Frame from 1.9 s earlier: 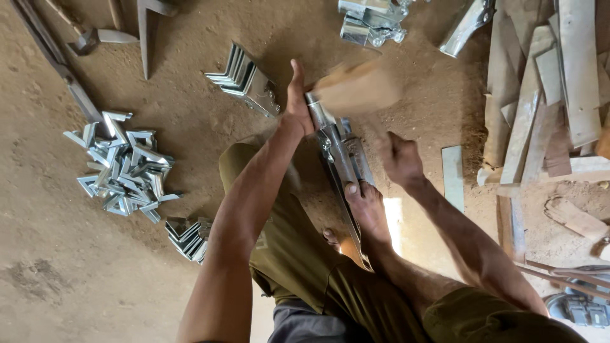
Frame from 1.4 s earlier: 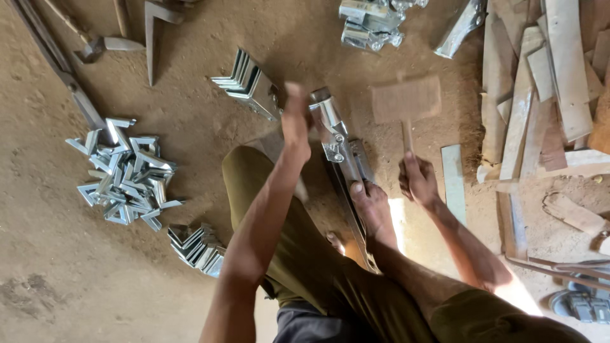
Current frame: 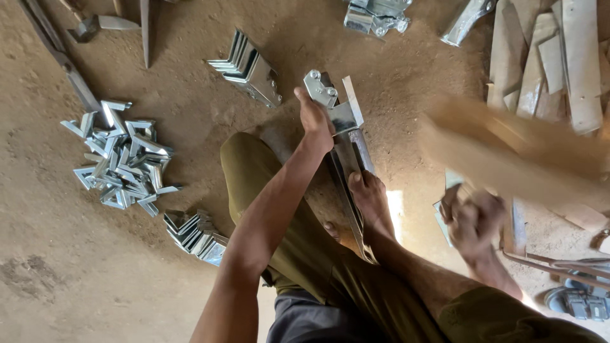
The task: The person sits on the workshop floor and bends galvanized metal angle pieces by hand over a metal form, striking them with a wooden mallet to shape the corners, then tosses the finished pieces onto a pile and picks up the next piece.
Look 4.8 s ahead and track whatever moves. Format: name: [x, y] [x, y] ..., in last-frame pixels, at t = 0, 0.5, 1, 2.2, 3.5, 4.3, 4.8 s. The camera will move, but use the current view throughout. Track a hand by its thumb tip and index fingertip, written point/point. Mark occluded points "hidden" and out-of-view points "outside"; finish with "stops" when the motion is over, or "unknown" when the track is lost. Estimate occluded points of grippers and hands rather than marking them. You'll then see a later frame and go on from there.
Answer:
wooden mallet: [515, 152] [441, 165] [442, 103] [578, 236] [588, 129] [498, 152] [402, 138]
left hand: [294, 87]/[320, 101] [296, 86]/[328, 94] [303, 79]/[343, 92] [304, 90]/[337, 98] [294, 83]/[335, 91] [304, 79]/[340, 95] [284, 37]/[225, 16]
right hand: [403, 178]/[394, 174] [411, 183]/[409, 188] [413, 158]/[404, 173] [455, 204]/[424, 202] [519, 210]/[479, 198] [410, 170]/[400, 171] [410, 189]/[411, 196]

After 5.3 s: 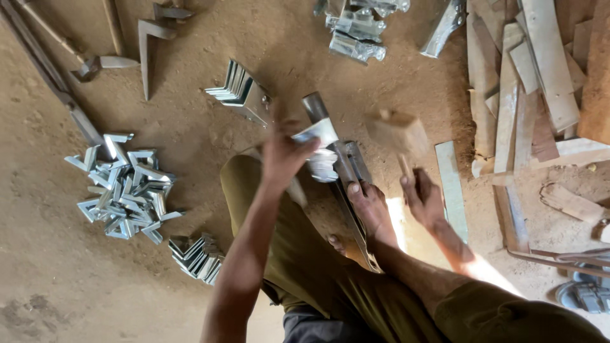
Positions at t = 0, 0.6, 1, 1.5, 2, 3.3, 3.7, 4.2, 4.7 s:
wooden mallet: [397, 132] [385, 91] [392, 76] [362, 106] [399, 93] [468, 139] [373, 119] [397, 117] [370, 127]
galvanized metal angle piece: [319, 146] [330, 130] [326, 127] [321, 123] [322, 127] [317, 113] [315, 107] [316, 116] [314, 112]
left hand: [312, 140]/[273, 111] [280, 94]/[304, 108] [280, 88]/[321, 94] [290, 76]/[341, 82] [307, 87]/[311, 94] [283, 104]/[312, 109] [293, 94]/[334, 103] [284, 105]/[326, 106] [291, 101]/[323, 102]
right hand: [407, 175]/[407, 183] [395, 150]/[393, 158] [395, 143]/[390, 150] [386, 141]/[382, 149] [401, 144]/[401, 165] [412, 175]/[411, 192] [394, 163]/[391, 177] [401, 159]/[403, 176] [397, 173]/[396, 187]

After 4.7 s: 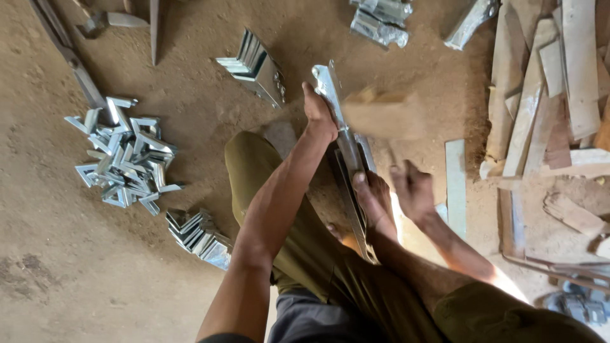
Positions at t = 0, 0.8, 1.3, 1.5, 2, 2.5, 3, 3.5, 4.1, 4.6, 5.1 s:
wooden mallet: [383, 117] [453, 94] [502, 134] [393, 92] [402, 134] [424, 78] [452, 104] [367, 83] [375, 80] [437, 116] [429, 125]
galvanized metal angle piece: [329, 95] [331, 95] [329, 92] [325, 73] [434, 46] stops
galvanized metal angle piece: hidden hidden hidden hidden hidden [348, 126] [335, 125] [330, 117] [335, 116] [326, 88] [334, 103]
left hand: [303, 83]/[335, 86] [304, 80]/[352, 88] [312, 80]/[346, 94] [301, 53]/[337, 60] [270, 72]/[206, 60] [342, 84]/[334, 82] [290, 64]/[321, 80] [293, 51]/[347, 63] [285, 60]/[332, 64] [345, 86]/[313, 65] [345, 143]/[345, 95]
right hand: [405, 166]/[402, 181] [440, 170]/[428, 185] [420, 160]/[408, 176] [399, 154]/[399, 168] [410, 182]/[417, 198] [417, 151]/[413, 167] [416, 142]/[409, 151] [400, 135]/[394, 146] [398, 131]/[396, 152] [431, 167]/[425, 189] [424, 178]/[420, 198]

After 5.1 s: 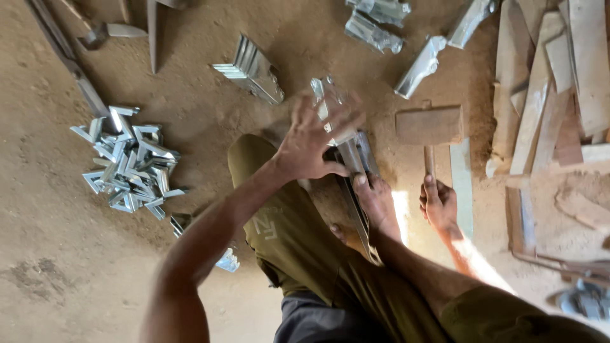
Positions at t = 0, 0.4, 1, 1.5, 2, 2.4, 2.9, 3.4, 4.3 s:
wooden mallet: [430, 126] [428, 121] [433, 162] [470, 99] [415, 110] [369, 135] [397, 124] [418, 109] [359, 102]
galvanized metal angle piece: [332, 110] [338, 105] [332, 102] [329, 99] [329, 107] [328, 98] [331, 106] [330, 105] [323, 89]
left hand: [344, 148]/[342, 101] [293, 91]/[311, 89] [297, 89]/[331, 95] [310, 80]/[349, 96] [300, 90]/[343, 96] [308, 89]/[336, 92] [311, 87]/[327, 94] [299, 87]/[347, 93] [311, 80]/[340, 82]
right hand: [426, 180]/[423, 200] [426, 180]/[414, 185] [421, 183]/[417, 198] [419, 160]/[411, 175] [422, 163]/[420, 180] [403, 180]/[402, 181] [400, 176]/[403, 188] [420, 171]/[418, 186] [397, 164]/[398, 175]

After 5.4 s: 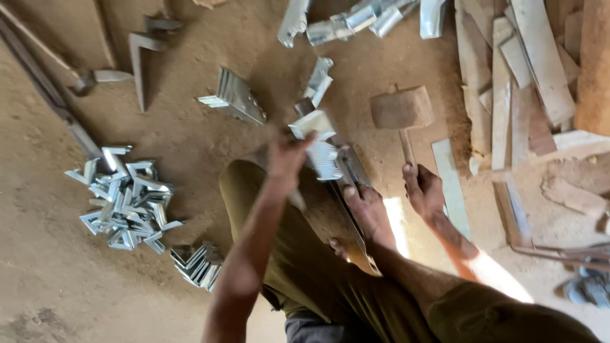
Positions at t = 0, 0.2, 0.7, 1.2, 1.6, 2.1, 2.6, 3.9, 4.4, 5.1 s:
wooden mallet: [401, 109] [421, 105] [404, 96] [475, 160] [438, 135] [363, 81] [408, 112] [486, 175] [402, 103] [402, 106]
galvanized metal angle piece: [317, 143] [330, 143] [327, 141] [321, 138] [318, 132] [320, 123] [310, 121] [317, 123] stops
left hand: [302, 123]/[286, 116] [300, 105]/[301, 109] [269, 96]/[294, 109] [269, 91]/[312, 97] [275, 83]/[330, 88] [279, 73]/[337, 80] [316, 104]/[297, 102] [278, 112]/[308, 115] [288, 102]/[330, 109] [290, 111]/[325, 109]
right hand: [409, 165]/[407, 178] [430, 173]/[414, 185] [414, 164]/[402, 175] [408, 168]/[406, 172] [405, 160]/[402, 152] [383, 142]/[380, 160] [410, 164]/[409, 187] [423, 190]/[416, 200] [403, 169]/[400, 184] [402, 158]/[401, 176]

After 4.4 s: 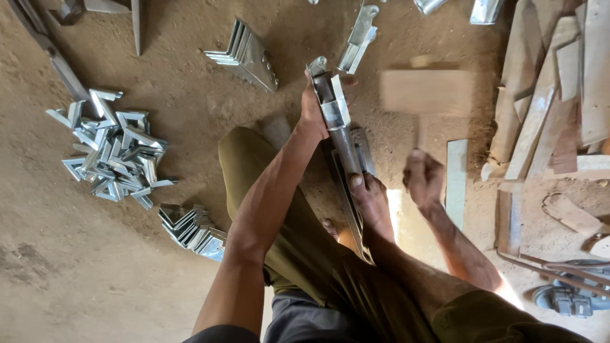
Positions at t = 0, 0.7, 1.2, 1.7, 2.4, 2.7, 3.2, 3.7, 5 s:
wooden mallet: [427, 92] [424, 93] [513, 222] [388, 138] [491, 108] [366, 107] [381, 113] [391, 130] [272, 58]
galvanized metal angle piece: [329, 95] [331, 95] [333, 97] [330, 97] [330, 95] [327, 93] [316, 53] hidden hidden
left hand: [303, 70]/[348, 86] [306, 82]/[342, 85] [298, 77]/[346, 86] [306, 78]/[338, 82] [302, 73]/[351, 82] [306, 72]/[343, 93] [287, 30]/[326, 36] [259, 53]/[186, 37] [264, 94]/[209, 72]
right hand: [413, 163]/[405, 177] [412, 149]/[407, 168] [423, 199]/[414, 207] [406, 185]/[403, 185] [448, 188]/[436, 202] [404, 172]/[394, 181] [391, 168]/[393, 183] [401, 182]/[404, 196] [323, 140]/[331, 137]

